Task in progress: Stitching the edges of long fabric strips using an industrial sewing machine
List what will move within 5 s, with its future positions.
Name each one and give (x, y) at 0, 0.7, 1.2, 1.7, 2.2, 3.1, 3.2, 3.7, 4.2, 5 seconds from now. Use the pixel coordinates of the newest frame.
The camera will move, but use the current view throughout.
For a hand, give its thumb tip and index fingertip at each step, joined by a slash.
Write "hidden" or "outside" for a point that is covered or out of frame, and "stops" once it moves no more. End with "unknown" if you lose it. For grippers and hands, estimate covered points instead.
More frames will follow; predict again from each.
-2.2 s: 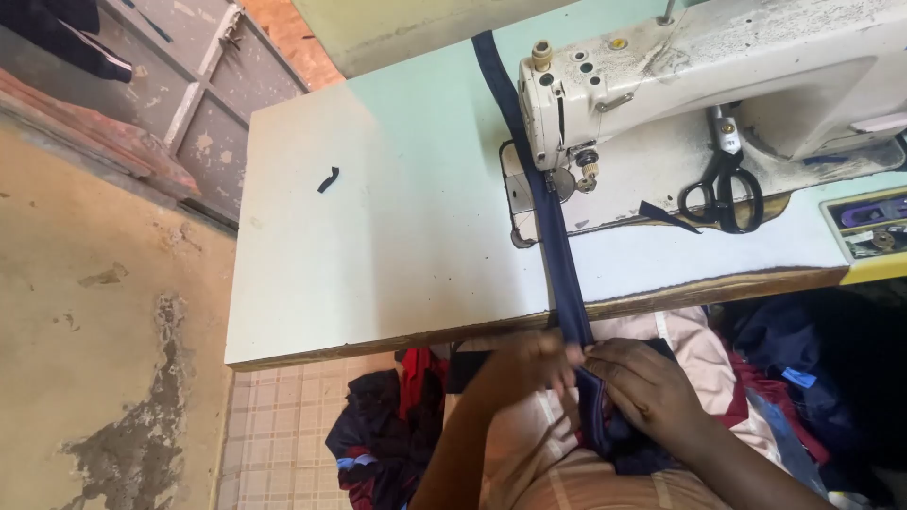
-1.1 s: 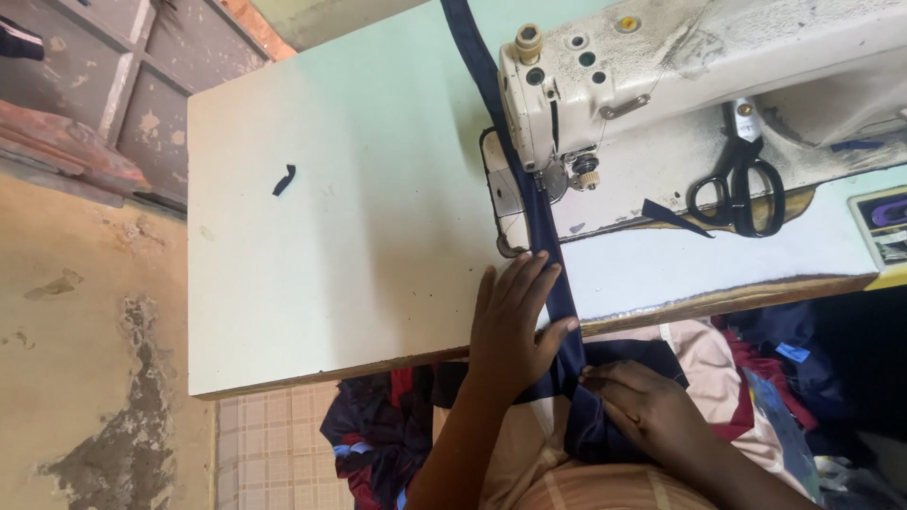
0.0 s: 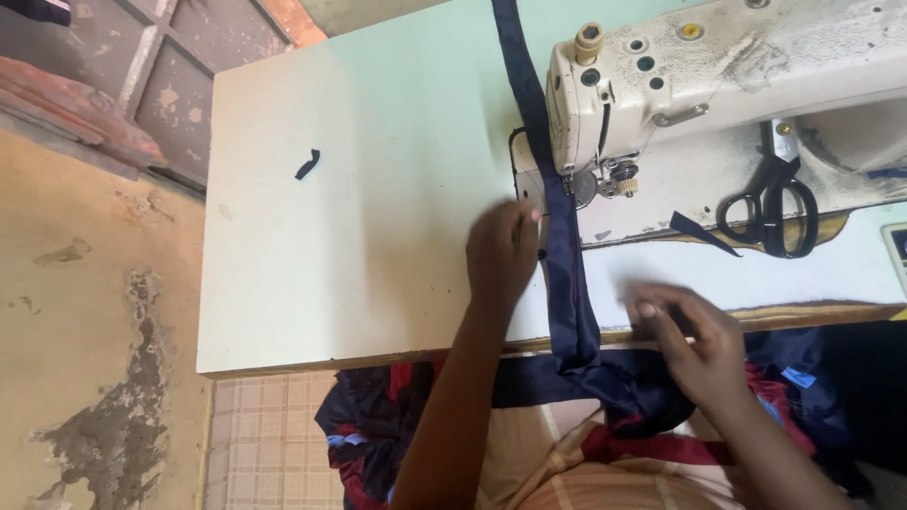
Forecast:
long navy fabric strip: (565, 276) (581, 325) (592, 352) (593, 355) (588, 328) (591, 305) (594, 309) (584, 281) (573, 242) (599, 306)
left hand: (536, 208)/(535, 223) (583, 382)/(564, 366) (618, 444)/(614, 433) (627, 466)/(638, 462) (613, 459)/(599, 467) (568, 256)/(579, 241) (593, 291)/(593, 257) (591, 304)/(579, 244) (570, 203)/(555, 148) (607, 358)/(587, 383)
right hand: (641, 307)/(634, 295) (611, 461)/(621, 477) (632, 435)/(627, 440) (628, 455)/(627, 471) (628, 464)/(612, 438) (625, 421)/(609, 406) (618, 413)/(602, 401) (624, 393)/(605, 376) (586, 279)/(580, 273) (635, 397)/(626, 378)

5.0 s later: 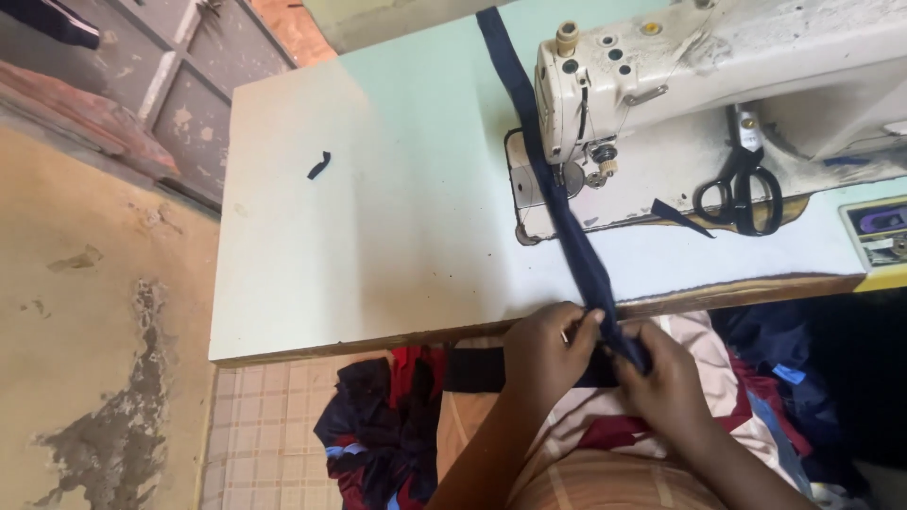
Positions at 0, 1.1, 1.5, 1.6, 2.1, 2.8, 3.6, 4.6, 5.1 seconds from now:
long navy fabric strip: (588, 272) (569, 308) (569, 300) (567, 298) (562, 275) (565, 278) (566, 261) (562, 230) (562, 260)
left hand: (595, 313)/(579, 339) (585, 380)/(589, 377) (589, 378)/(590, 384) (588, 377)/(593, 378) (554, 223)/(541, 190) (572, 232)/(549, 209) (576, 280)/(569, 224) (554, 166)/(539, 126) (567, 278)/(555, 306)
right hand: (624, 358)/(615, 341) (624, 404)/(605, 385) (606, 395)/(596, 374) (604, 382)/(587, 359) (601, 363)/(589, 348) (598, 352)/(578, 338) (606, 361)/(585, 353) (578, 228)/(567, 221) (562, 386)/(563, 354)

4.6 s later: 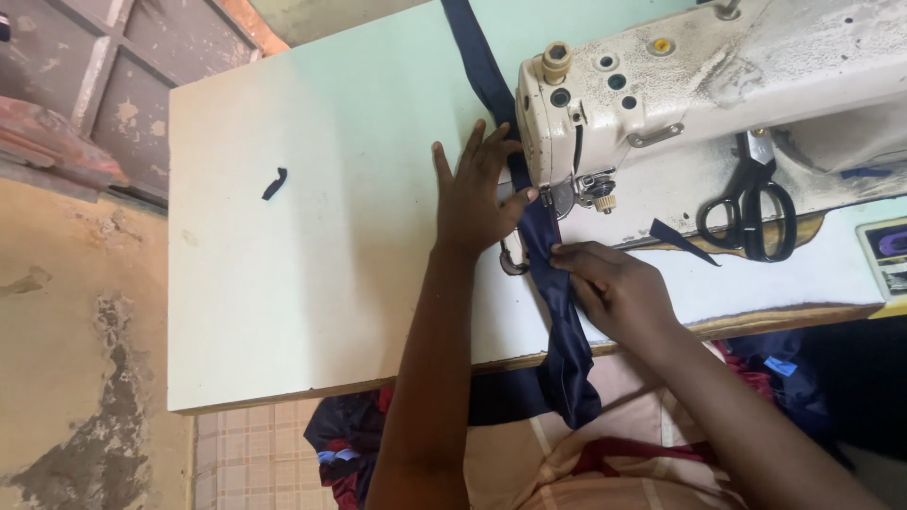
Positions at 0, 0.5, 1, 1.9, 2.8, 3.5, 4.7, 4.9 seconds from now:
long navy fabric strip: (547, 272) (549, 308) (584, 343) (558, 374) (562, 348) (552, 331) (548, 269) (537, 263)
left hand: (536, 192)/(517, 147) (554, 327)/(542, 357) (533, 318)/(548, 317) (592, 461)/(592, 456) (578, 432)/(565, 455) (534, 306)/(536, 287) (538, 214)/(530, 196) (533, 188)/(528, 153)
right hand: (566, 275)/(553, 266) (553, 455)/(553, 418) unknown

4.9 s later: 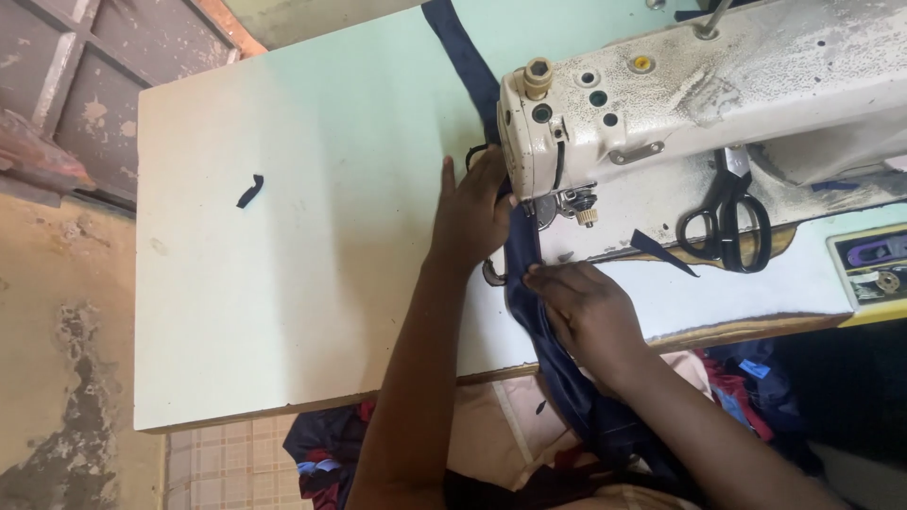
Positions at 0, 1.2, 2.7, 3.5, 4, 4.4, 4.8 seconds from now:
long navy fabric strip: (522, 269) (520, 370) (547, 375) (530, 357) (555, 334) (550, 311) (547, 304)
left hand: (516, 194)/(512, 158) (536, 426)/(519, 428) (575, 466)/(579, 465) (519, 326)/(504, 289) (559, 354)/(559, 315) (558, 323)/(550, 278) (534, 230)/(523, 197)
right hand: (539, 294)/(523, 284) (549, 452)/(537, 441) (585, 481)/(566, 465) (598, 472)/(578, 451) (582, 445)/(568, 432) (585, 406)/(567, 388) (563, 307)/(552, 296)

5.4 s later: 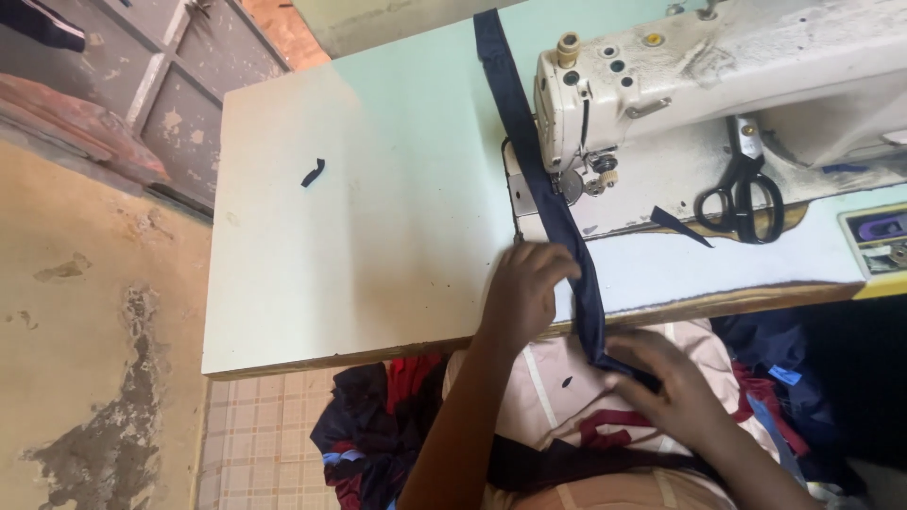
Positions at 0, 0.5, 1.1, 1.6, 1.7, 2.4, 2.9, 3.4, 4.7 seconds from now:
long navy fabric strip: (587, 290) (583, 320) (574, 330) (582, 327) (587, 328) (576, 312) (569, 288) (568, 287) (563, 247)
left hand: (538, 278)/(574, 273) (549, 334)/(559, 318) (577, 379)/(579, 394) (596, 384)/(594, 367) (609, 400)/(608, 399) (594, 409)/(593, 415) (560, 232)/(533, 198) (544, 239)/(558, 227) (552, 191)/(538, 156)
right hand: (612, 373)/(609, 347) (564, 494)/(571, 481) (605, 403)/(602, 404) (636, 411)/(622, 412) (633, 421)/(611, 410) (609, 416)/(590, 390) (597, 395)/(578, 377) (608, 384)/(588, 374) (580, 243)/(564, 234)

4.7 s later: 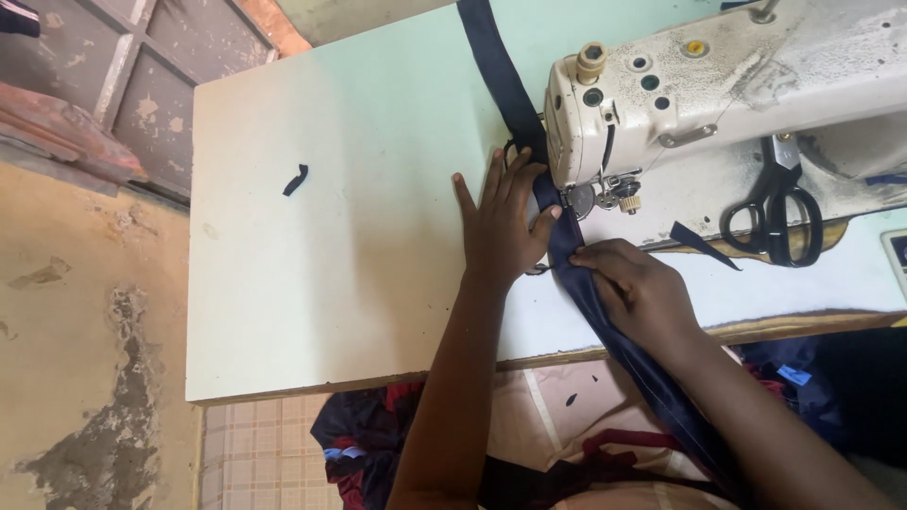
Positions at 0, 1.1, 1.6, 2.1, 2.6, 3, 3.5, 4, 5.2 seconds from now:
long navy fabric strip: (571, 276) (586, 360) (582, 379) (586, 359) (588, 348) (554, 333) (587, 326) (583, 288) (594, 329)
left hand: (558, 210)/(541, 170) (635, 456)/(623, 443) (611, 480)/(619, 455) (624, 473)/(622, 471) (577, 313)/(559, 283) (531, 293)/(531, 269) (601, 342)/(588, 295) (584, 294)/(577, 253) (552, 216)/(548, 191)
right hand: (591, 275)/(573, 264) (631, 457)/(617, 429) (646, 476)/(631, 464) (635, 470)/(618, 446) (629, 471)/(610, 453) (633, 463)/(614, 445) (620, 436)/(608, 431) (625, 403)/(604, 385) (644, 468)/(637, 468)

